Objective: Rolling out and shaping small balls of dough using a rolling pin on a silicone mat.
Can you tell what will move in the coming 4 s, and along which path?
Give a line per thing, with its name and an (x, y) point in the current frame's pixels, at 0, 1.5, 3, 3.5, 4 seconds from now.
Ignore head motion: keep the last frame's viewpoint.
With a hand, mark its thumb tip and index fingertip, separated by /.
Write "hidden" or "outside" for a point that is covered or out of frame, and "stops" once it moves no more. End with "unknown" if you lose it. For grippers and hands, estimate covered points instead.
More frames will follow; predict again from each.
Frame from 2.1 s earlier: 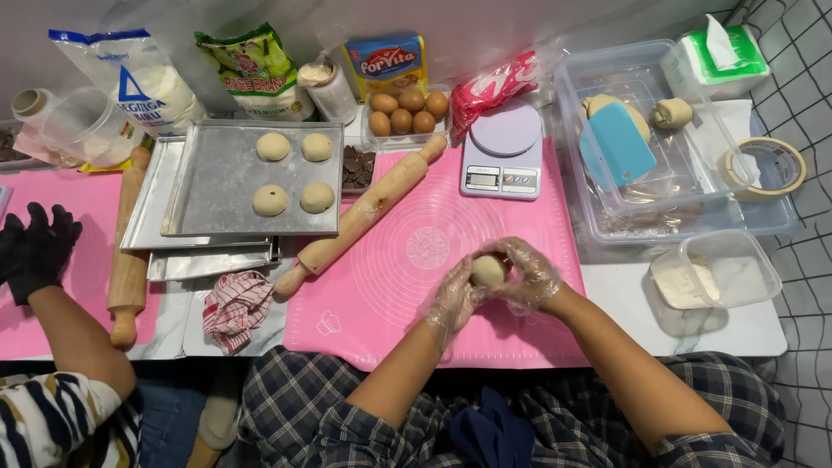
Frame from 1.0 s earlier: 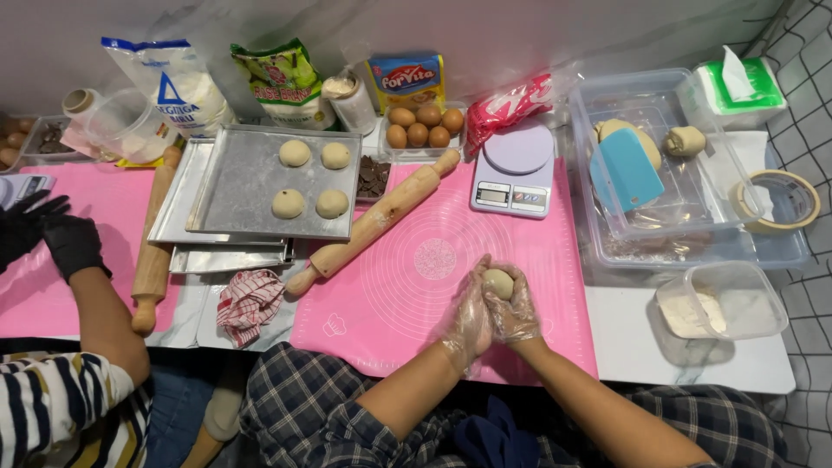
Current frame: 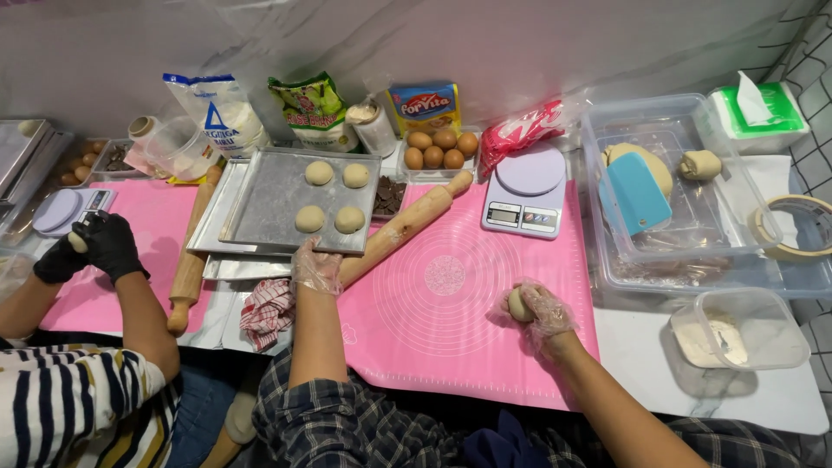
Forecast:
round dough ball: (520, 304) (513, 220) (458, 195) (282, 177) (261, 180)
metal baking tray with dough balls: (303, 200) (494, 285) (463, 258) (312, 206) (286, 202)
left hand: (317, 238)/(328, 236) (438, 341)/(437, 327) (422, 327)/(422, 308) (343, 266)/(336, 261) (324, 238)/(318, 243)
right hand: (519, 291)/(514, 285) (505, 231)/(521, 207) (565, 190)/(577, 181) (518, 261)/(517, 257) (509, 266)/(508, 262)

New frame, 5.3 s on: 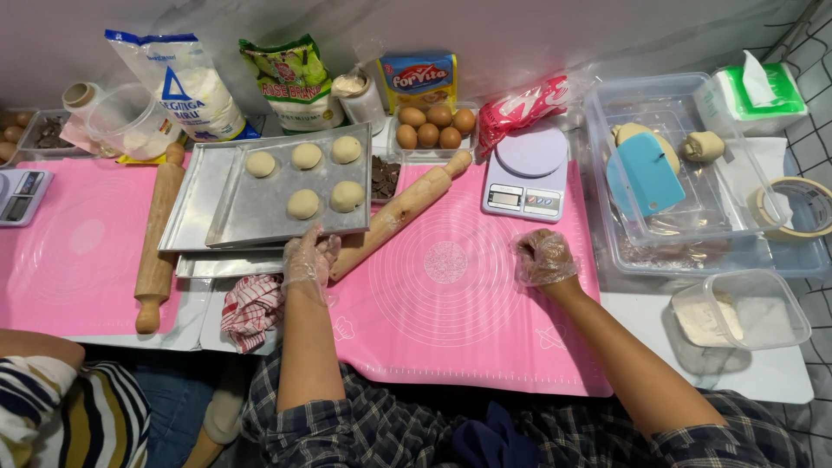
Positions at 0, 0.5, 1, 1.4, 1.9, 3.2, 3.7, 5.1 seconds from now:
empty metal baking tray: (239, 196) (223, 186) stops
small piece of dough: (702, 147) (702, 147) (702, 147) (702, 147) (702, 147) (668, 177) (519, 291) (503, 295)
left hand: (323, 222)/(320, 233) (316, 222)/(326, 238) (300, 228)/(319, 242) (407, 262)/(409, 263) (470, 303)/(467, 256) (470, 295)/(469, 254) (478, 304)/(470, 263) (504, 294)/(499, 271)
right hand: (512, 261)/(510, 256) (512, 259)/(510, 254) (512, 259)/(509, 254) (515, 253)/(515, 249) (521, 253)/(520, 241) (674, 149)/(659, 156) (488, 299)/(494, 287) (501, 304)/(505, 287)

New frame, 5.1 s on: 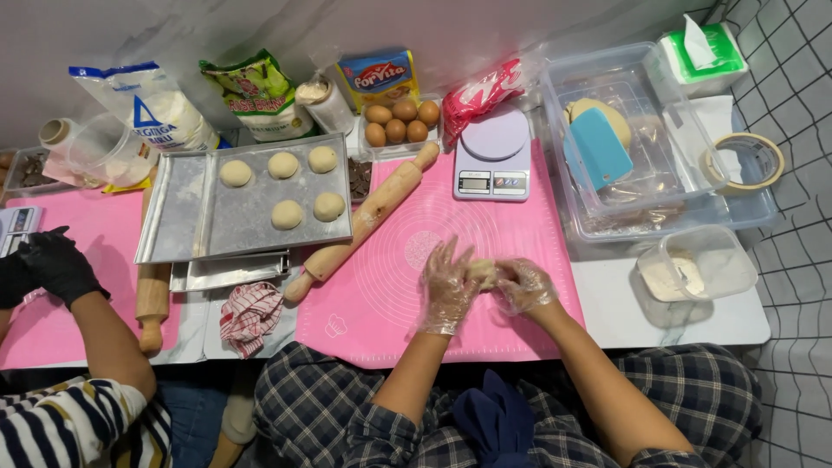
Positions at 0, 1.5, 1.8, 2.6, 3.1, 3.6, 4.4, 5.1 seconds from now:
left hand: (481, 273)/(475, 252) (471, 306)/(479, 263) (484, 312)/(482, 274) (483, 313)/(474, 275) (476, 318)/(462, 268) (475, 312)/(454, 260) (477, 317)/(479, 281) (474, 318)/(478, 290)
right hand: (485, 283)/(487, 267) (477, 312)/(481, 268) (472, 316)/(481, 274) (483, 313)/(484, 276) (479, 282)/(481, 257) (480, 267)/(480, 269) (512, 302)/(489, 279) (489, 312)/(475, 295)

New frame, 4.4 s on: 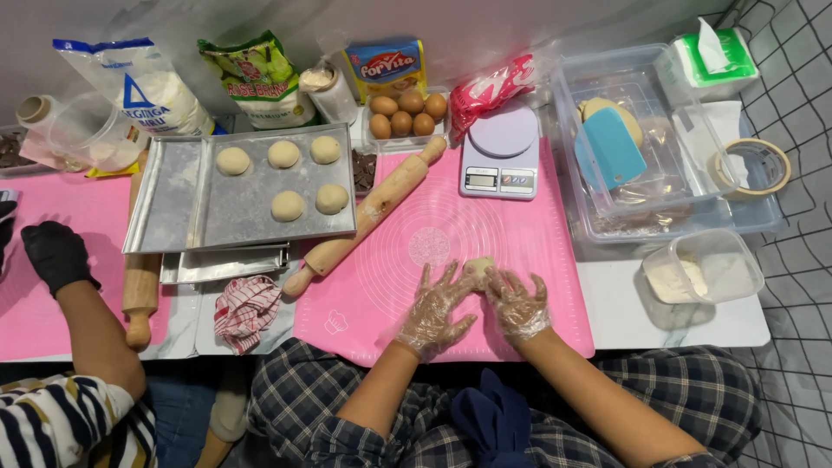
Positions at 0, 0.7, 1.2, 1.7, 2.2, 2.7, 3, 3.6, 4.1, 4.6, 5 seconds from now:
wooden rolling pin: (365, 214) (365, 214) (365, 214) (365, 214) (365, 214) (365, 214) (365, 214) (377, 228) (389, 248) (440, 294) (443, 285)
left hand: (477, 317)/(479, 280) (473, 318)/(478, 289) (475, 313)/(485, 290) (473, 312)/(474, 276) (473, 318)/(476, 277) (460, 306)/(459, 269) (422, 245)/(421, 216) (409, 205)/(398, 186) (400, 256)/(379, 238) (433, 322)/(437, 281) (452, 278)/(436, 275)
right hand: (509, 302)/(486, 278) (486, 312)/(473, 294) (489, 293)/(491, 266) (489, 296)/(495, 279) (517, 273)/(509, 266) (463, 318)/(475, 263) (476, 304)/(481, 257) (474, 301)/(482, 259) (478, 291)/(488, 259) (517, 266)/(523, 250) (500, 271)/(513, 266)

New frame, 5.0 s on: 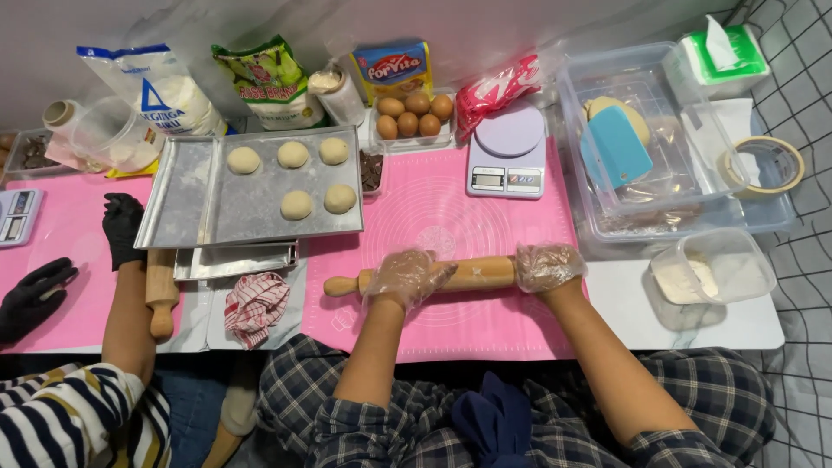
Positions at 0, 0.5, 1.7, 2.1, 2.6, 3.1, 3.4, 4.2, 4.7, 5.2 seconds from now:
wooden rolling pin: (445, 277) (447, 278) (447, 281) (443, 260) (440, 244) (445, 264) (447, 280) (442, 246) (451, 281) (448, 254)
left hand: (453, 270)/(438, 268) (442, 263)/(429, 271) (440, 269)/(424, 263) (439, 239)/(422, 253) (439, 219)/(425, 233) (450, 253)/(432, 254) (461, 296)/(436, 267) (446, 230)/(431, 240) (454, 316)/(447, 268) (438, 282)/(438, 245)
right hand: (503, 264)/(516, 260) (502, 257)/(517, 255) (521, 279)/(529, 275) (514, 243)/(523, 244) (511, 218)/(520, 220) (517, 252)/(530, 246) (520, 279)/(534, 272) (504, 219)/(516, 220) (518, 273)/(531, 248) (507, 255)/(517, 226)

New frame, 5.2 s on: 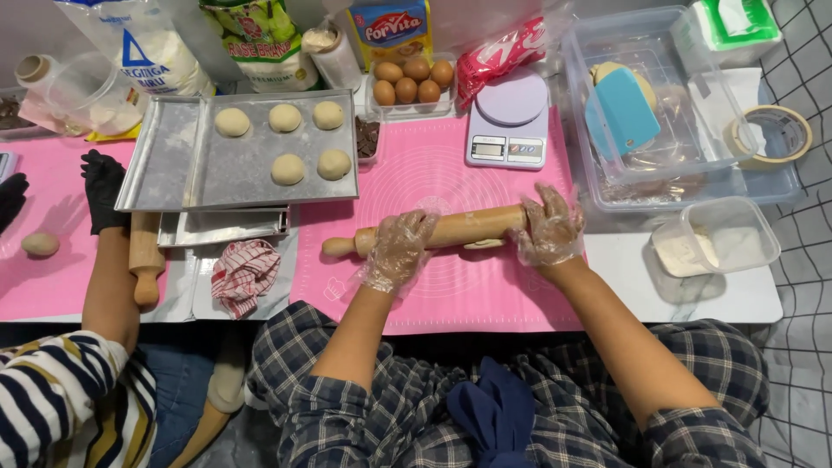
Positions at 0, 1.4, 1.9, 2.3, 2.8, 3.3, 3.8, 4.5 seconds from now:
wooden rolling pin: (446, 230) (425, 214) (446, 242) (450, 257) (446, 263) (445, 231) (450, 259) (448, 245)
left hand: (434, 260)/(435, 221) (415, 244)/(406, 208) (461, 250)/(439, 237) (452, 251)/(432, 247) (453, 248)/(431, 244) (439, 185)/(421, 183) (472, 253)/(431, 205) (460, 231)/(422, 180)
right hand: (505, 233)/(517, 203) (472, 275)/(474, 254) (491, 228)/(513, 230) (505, 245)/(518, 243) (512, 248)/(525, 242) (492, 179)/(511, 184) (506, 240)/(516, 205) (501, 205)/(525, 163)

